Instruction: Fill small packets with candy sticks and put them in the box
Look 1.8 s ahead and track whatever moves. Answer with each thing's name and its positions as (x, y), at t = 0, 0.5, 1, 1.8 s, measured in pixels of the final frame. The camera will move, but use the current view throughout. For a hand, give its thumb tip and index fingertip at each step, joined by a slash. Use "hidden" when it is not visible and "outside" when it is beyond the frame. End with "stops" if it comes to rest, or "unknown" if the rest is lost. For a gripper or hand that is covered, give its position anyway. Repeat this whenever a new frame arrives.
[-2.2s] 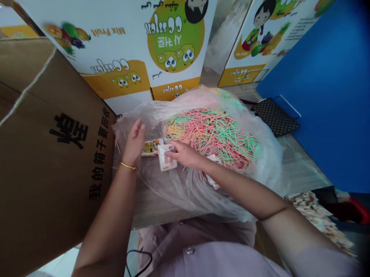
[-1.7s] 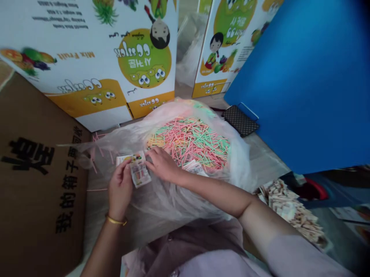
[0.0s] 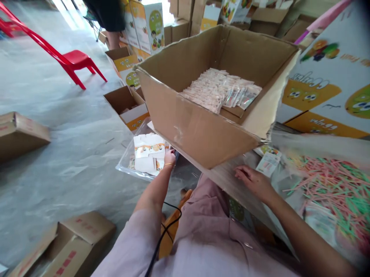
left hand: (180, 153)/(177, 151) (171, 146)/(170, 145) unknown
right hand: (238, 171)/(235, 172) (227, 167)/(229, 175) stops

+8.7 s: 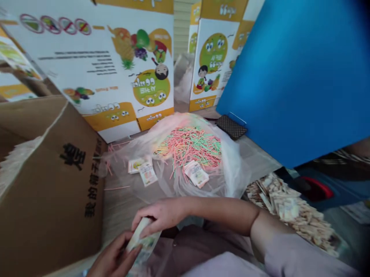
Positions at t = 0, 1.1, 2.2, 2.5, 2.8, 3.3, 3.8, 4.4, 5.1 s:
stack of empty printed packets: (143, 239) (183, 120) (173, 131) stops
small printed candy packet: hidden hidden (196, 173) (198, 170) (192, 168) (173, 182) (172, 183) (172, 182) (174, 180)
left hand: (146, 236)/(151, 228) (157, 140)/(154, 137) (192, 193)/(196, 183) (191, 193)/(195, 184) (183, 180)/(176, 167) (173, 179)/(174, 179) stops
right hand: (141, 244)/(134, 231) (186, 118)/(186, 118) (197, 167)/(201, 165) (202, 162)/(202, 165) (196, 164)/(197, 170) (180, 156)/(177, 157) (183, 149)/(179, 151) (192, 145)/(190, 143) (198, 143)/(196, 141)

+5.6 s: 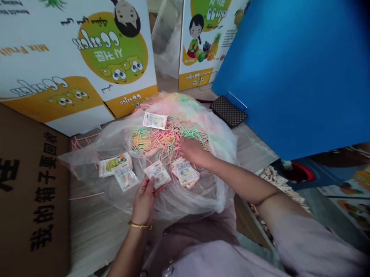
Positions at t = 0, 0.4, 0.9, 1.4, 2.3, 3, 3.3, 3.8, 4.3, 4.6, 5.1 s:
small printed candy packet: (157, 175) (158, 170) (160, 161) (157, 162) (164, 162) (164, 165) (164, 167) (161, 168) (160, 169) (161, 170) (133, 183)
bunch of colored candy sticks: hidden (188, 130) (183, 131) (167, 160) (167, 151) (168, 153) (167, 157) (163, 171) (162, 171) (163, 173) (137, 185)
left hand: (156, 175)/(156, 175) (156, 173)/(159, 173) (160, 165)/(160, 167) (159, 166)/(158, 168) (161, 170)/(161, 166) (160, 169)/(162, 168) (159, 168)/(161, 167) (159, 167)/(162, 164) (163, 172)/(164, 167) (161, 174)/(163, 169) (137, 184)/(138, 186)
right hand: (178, 150)/(180, 144) (188, 132)/(185, 133) (176, 133)/(179, 135) (160, 162)/(162, 159) (170, 134)/(171, 153) (159, 147)/(158, 160) (159, 144)/(151, 154) (158, 150)/(151, 154) (163, 153)/(157, 153) (170, 139)/(168, 138) (164, 155)/(163, 158)

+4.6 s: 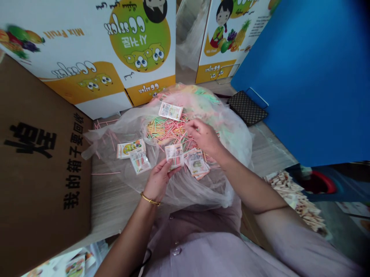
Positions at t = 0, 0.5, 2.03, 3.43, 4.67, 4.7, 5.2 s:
small printed candy packet: (175, 156) (148, 166) (135, 157) stops
small printed candy packet: hidden hidden (196, 165) (177, 162) (173, 156) (173, 156) (174, 152)
bunch of colored candy sticks: (175, 160) (150, 169) hidden hidden hidden hidden hidden
left hand: (174, 160)/(176, 156) (150, 168)/(150, 170) (137, 157)/(119, 151) (178, 162)/(177, 163) (172, 157)/(173, 157) (172, 158)/(173, 158) (173, 154)/(174, 155)
right hand: (186, 127)/(183, 128) (178, 143)/(177, 146) (189, 145)/(187, 145) (228, 137)/(224, 135) (213, 125)/(212, 126) (212, 126)/(211, 126) (204, 121)/(204, 124)

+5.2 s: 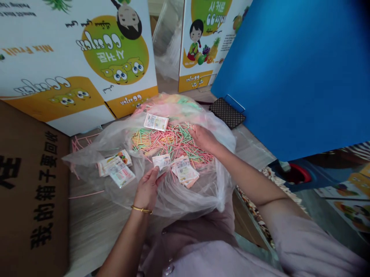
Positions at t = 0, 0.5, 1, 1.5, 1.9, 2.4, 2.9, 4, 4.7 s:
small printed candy packet: (162, 163) (158, 160) (162, 161) (160, 158) (165, 159) (170, 160) (169, 161) (166, 167) (119, 180)
bunch of colored candy sticks: (191, 129) (183, 130) (174, 142) (168, 149) (169, 152) (171, 151) (169, 151) (166, 168) hidden
left hand: (160, 166)/(162, 166) (157, 160)/(157, 162) (158, 160)/(159, 161) (160, 162)/(160, 161) (160, 166)/(161, 163) (164, 165)/(166, 164) (164, 164)/(166, 165) (165, 170)/(165, 164) (117, 182)/(116, 181)
right hand: (190, 130)/(190, 132) (179, 129)/(185, 137) (169, 148)/(169, 142) (165, 154)/(164, 149) (166, 158)/(168, 156) (175, 118)/(175, 137) (166, 137)/(160, 149) (162, 159)/(152, 157) (185, 166)/(189, 164)

